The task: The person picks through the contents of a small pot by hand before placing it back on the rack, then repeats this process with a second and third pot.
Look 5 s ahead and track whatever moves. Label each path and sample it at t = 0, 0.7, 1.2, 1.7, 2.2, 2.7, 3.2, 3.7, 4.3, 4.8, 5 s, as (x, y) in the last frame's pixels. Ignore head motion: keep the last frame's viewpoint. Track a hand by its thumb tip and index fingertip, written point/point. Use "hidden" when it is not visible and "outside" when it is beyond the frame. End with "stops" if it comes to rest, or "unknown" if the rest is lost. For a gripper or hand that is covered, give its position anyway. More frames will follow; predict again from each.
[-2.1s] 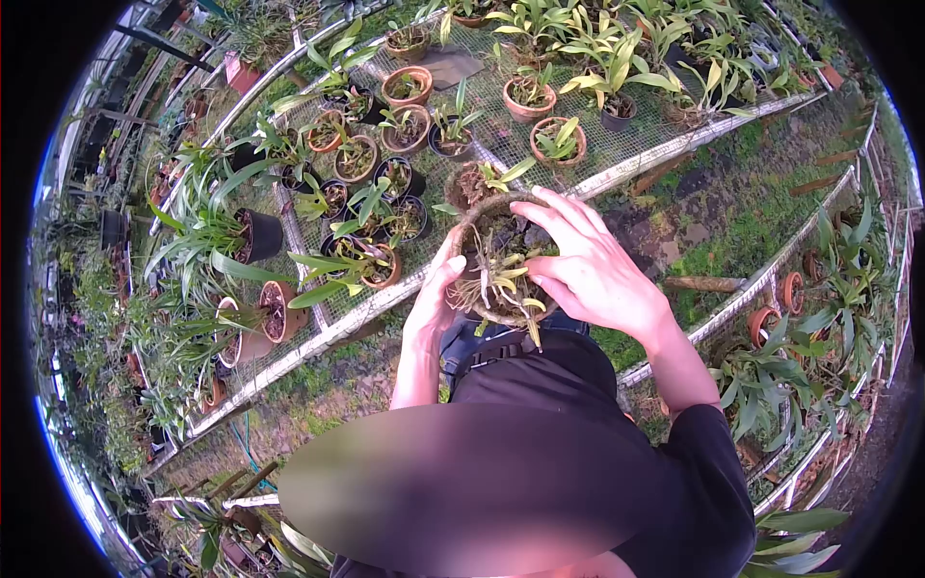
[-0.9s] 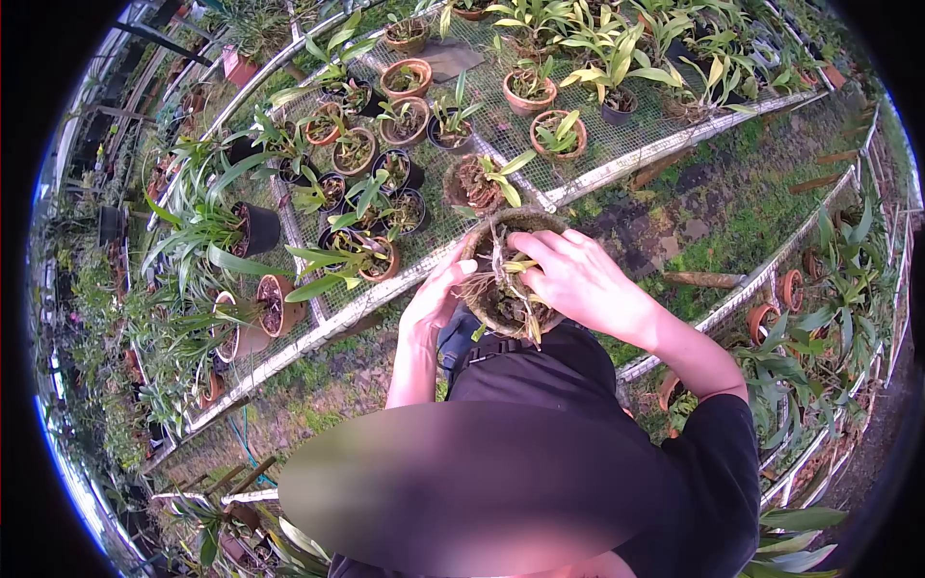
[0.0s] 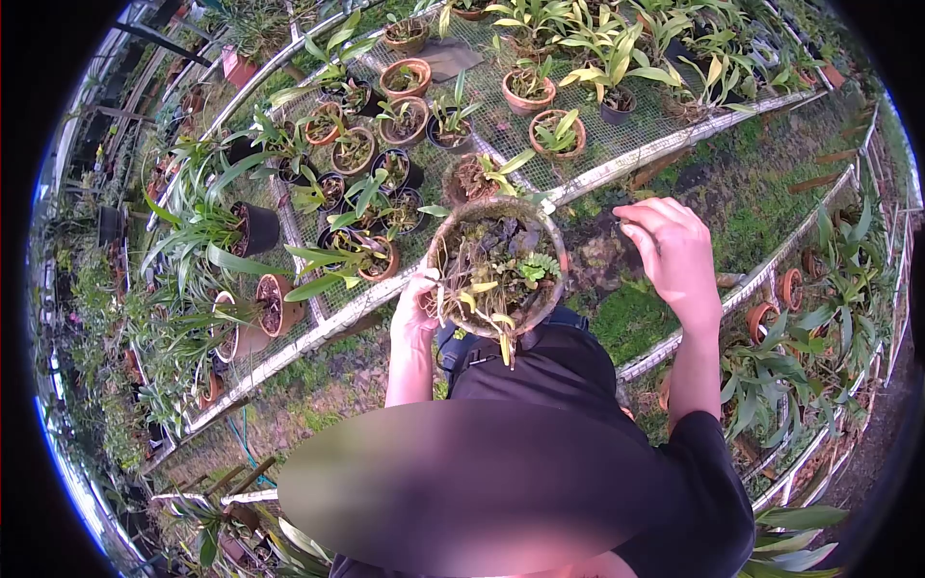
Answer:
mossy grey-brown pot with small orchid and fern: (497, 266) (495, 259) (490, 243) (437, 212) (413, 186) (429, 100) (455, 26) (464, 71) stops
left hand: (422, 277)/(426, 262) (439, 275)/(439, 231) (433, 261)/(445, 228) (399, 224)/(405, 198) (372, 197)/(377, 171) (402, 118)/(397, 104) (430, 33)/(434, 31) (447, 74)/(448, 73) (447, 80)/(451, 84) (446, 75)/(444, 81) (445, 72)/(441, 78)
right hand: (632, 228)/(630, 212) (578, 237)/(575, 193) (537, 216)/(538, 200) (480, 198)/(486, 196) (457, 191)/(484, 184) (459, 97)/(475, 87) (476, 28)/(482, 24) (481, 71)/(485, 71) (485, 72)/(490, 74) (525, 64)/(527, 67) (552, 96)/(562, 101)

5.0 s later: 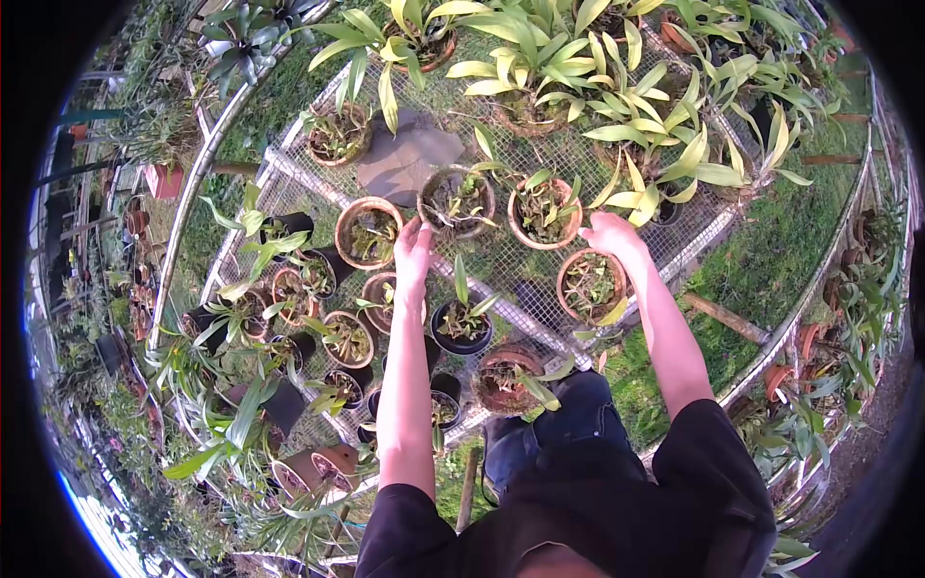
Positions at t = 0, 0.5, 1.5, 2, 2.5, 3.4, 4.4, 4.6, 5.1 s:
terracotta pot with long-leaved orchid: (545, 212) (541, 210) (524, 444) (504, 527) (542, 503) (607, 493) (592, 504) (597, 506) (608, 513)
left hand: (424, 226)/(418, 218) (409, 270)/(403, 256) (495, 446)/(497, 413) (497, 528)/(459, 491) (527, 521)/(493, 481) (588, 515)/(559, 467) (570, 523)/(546, 477) (572, 527)/(547, 480) (589, 532)/(562, 487)
right hand: (583, 231)/(593, 227) (569, 218)/(570, 195) (573, 443)/(582, 401) (543, 526)/(549, 513) (584, 516)/(590, 509) (615, 536)/(633, 513) (682, 510)/(676, 507) (683, 514)/(688, 508) (637, 532)/(638, 528)

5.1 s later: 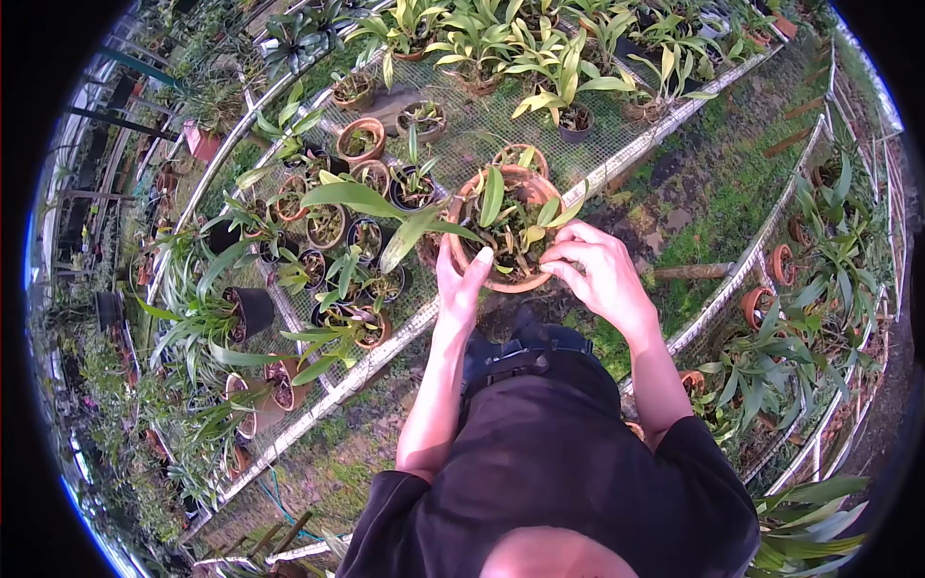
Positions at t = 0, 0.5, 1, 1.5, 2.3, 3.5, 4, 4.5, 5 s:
terracotta pot with long-leaved orchid: (506, 228) (505, 232) (516, 240) (520, 256) (527, 292) (527, 291) (538, 285) (538, 280) (535, 277)
left hand: (488, 252)/(461, 218) (481, 253)/(459, 218) (490, 260)/(472, 227) (489, 277)/(470, 233) (507, 291)/(504, 249) (497, 287)/(498, 250) (511, 269)/(513, 239) (512, 265)/(511, 235) (500, 265)/(501, 237)
right hand: (554, 267)/(551, 254) (561, 261)/(564, 255) (555, 270)/(556, 268) (623, 236)/(630, 217) (553, 293)/(533, 283) (577, 283)/(578, 273) (575, 273)/(551, 256) (568, 269)/(550, 259) (585, 260)/(589, 251)

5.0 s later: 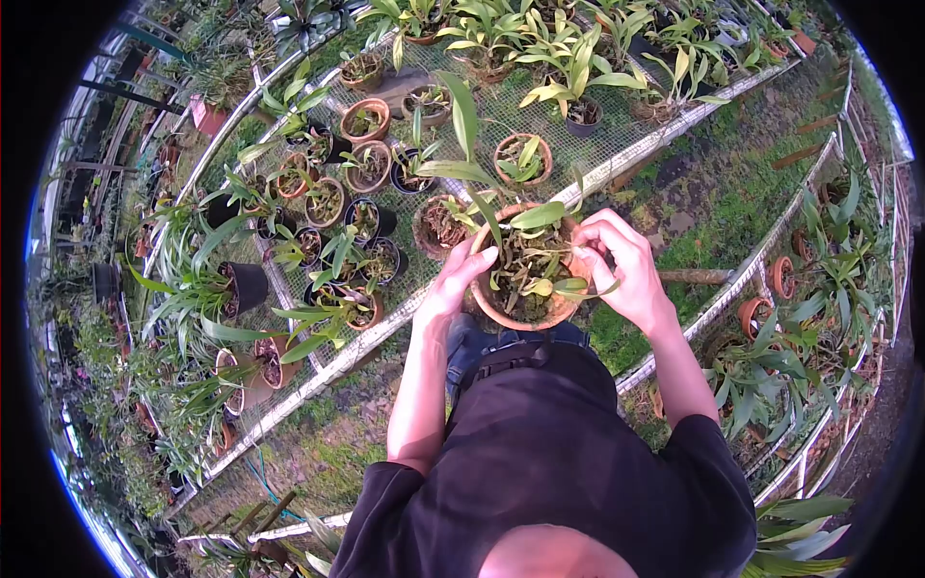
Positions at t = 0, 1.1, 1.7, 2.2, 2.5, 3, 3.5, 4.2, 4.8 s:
terracotta pot with long-leaved orchid: (529, 267) (528, 237) (522, 234) (475, 220) (455, 223) (452, 231) (457, 227) (448, 216) (461, 221)
left hand: (493, 253)/(497, 224) (482, 220)/(485, 207) (485, 231)/(486, 197) (445, 211)/(449, 198) (432, 216)/(427, 198) (431, 221)/(427, 209) (434, 213)/(436, 206) (422, 200)/(430, 200) (437, 206)/(448, 192)
right hand: (581, 252)/(585, 244) (621, 232)/(628, 232) (613, 244)/(616, 231) (521, 257)/(525, 243) (451, 255)/(450, 252) (441, 260)/(442, 256) (448, 252)/(450, 247) (448, 236)/(450, 226) (453, 261)/(446, 249)

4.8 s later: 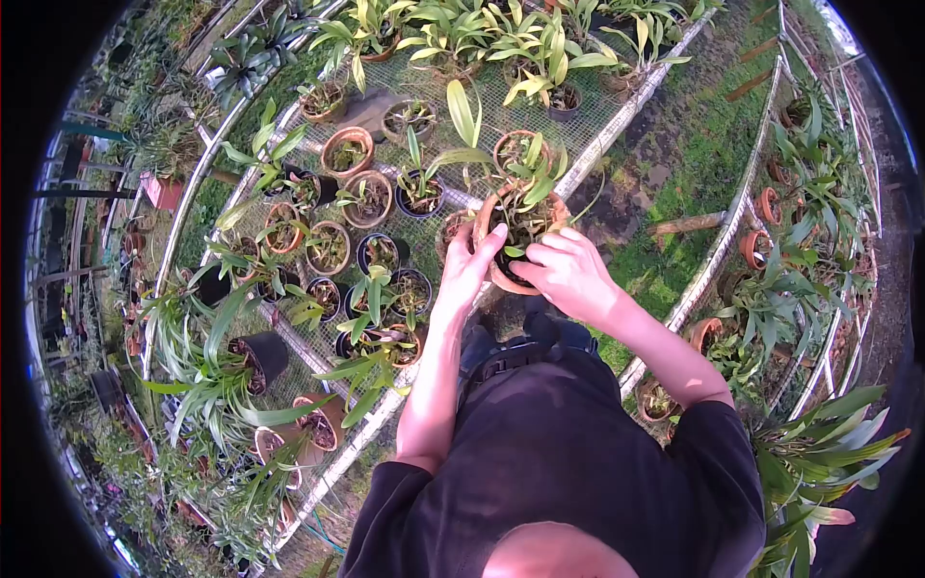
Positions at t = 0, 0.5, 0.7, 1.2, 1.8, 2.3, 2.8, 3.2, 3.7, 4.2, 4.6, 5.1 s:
terracotta pot with long-leaved orchid: (522, 238) (522, 253) (522, 253) (530, 253) (527, 243) (533, 242) (540, 265) (539, 259) (543, 258) (526, 253) (520, 250) (549, 252)
left hand: (500, 229)/(493, 211) (500, 236)/(491, 227) (499, 235)/(492, 225) (490, 233)/(485, 227) (462, 230)/(470, 214) (499, 227)/(503, 217) (503, 236)/(508, 231) (499, 232)/(513, 223) (510, 230)/(509, 227) (463, 239)/(471, 233) (457, 240)/(470, 227) (517, 239)/(494, 225)
right hand: (533, 280)/(523, 270) (519, 281)/(522, 275) (516, 279)/(522, 273) (519, 281)/(518, 269) (602, 246)/(613, 239) (550, 288)/(545, 275) (528, 282)/(532, 276) (529, 284)/(535, 278) (523, 278)/(530, 276) (594, 261)/(603, 255) (643, 249)/(648, 225) (588, 265)/(581, 261)

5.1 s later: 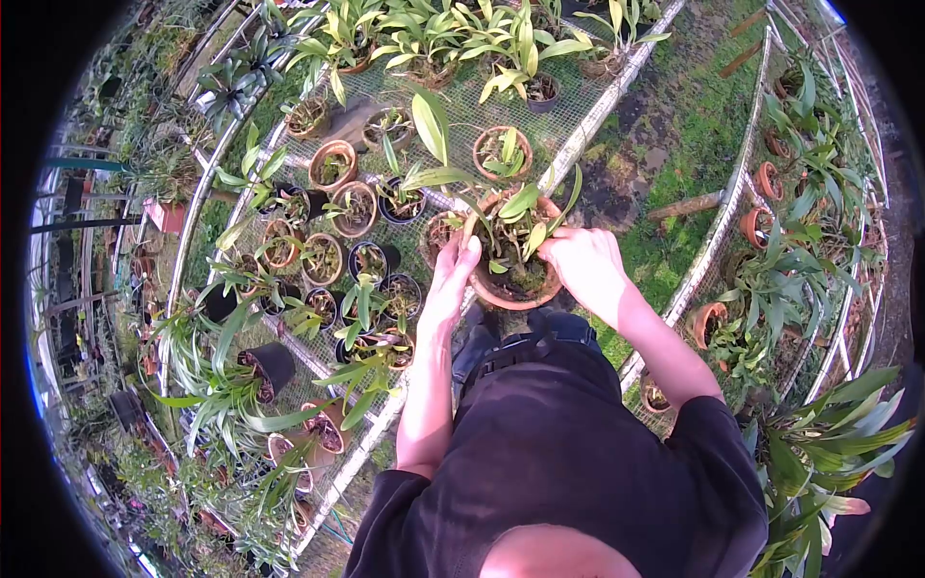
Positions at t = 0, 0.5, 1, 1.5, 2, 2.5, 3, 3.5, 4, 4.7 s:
terracotta pot with long-leaved orchid: (515, 250) (495, 248) (504, 254) (497, 258) (495, 255) (501, 260) stops
left hand: (475, 241)/(462, 227) (435, 239)/(450, 232) (466, 241)/(456, 227) (450, 248)/(445, 239) (439, 248)/(445, 222) (458, 255)/(444, 232) (455, 252)/(444, 234) (474, 258)/(462, 229) (476, 261)/(466, 236) (448, 251)/(454, 234)
right hand: (555, 259)/(549, 256) (578, 231)/(587, 229) (548, 275)/(547, 270) (543, 259)/(547, 253) (573, 256)/(575, 236) (547, 274)/(549, 253) (566, 248)/(576, 239) (537, 269)/(533, 252) (540, 261)/(522, 253) (536, 252)/(544, 238)

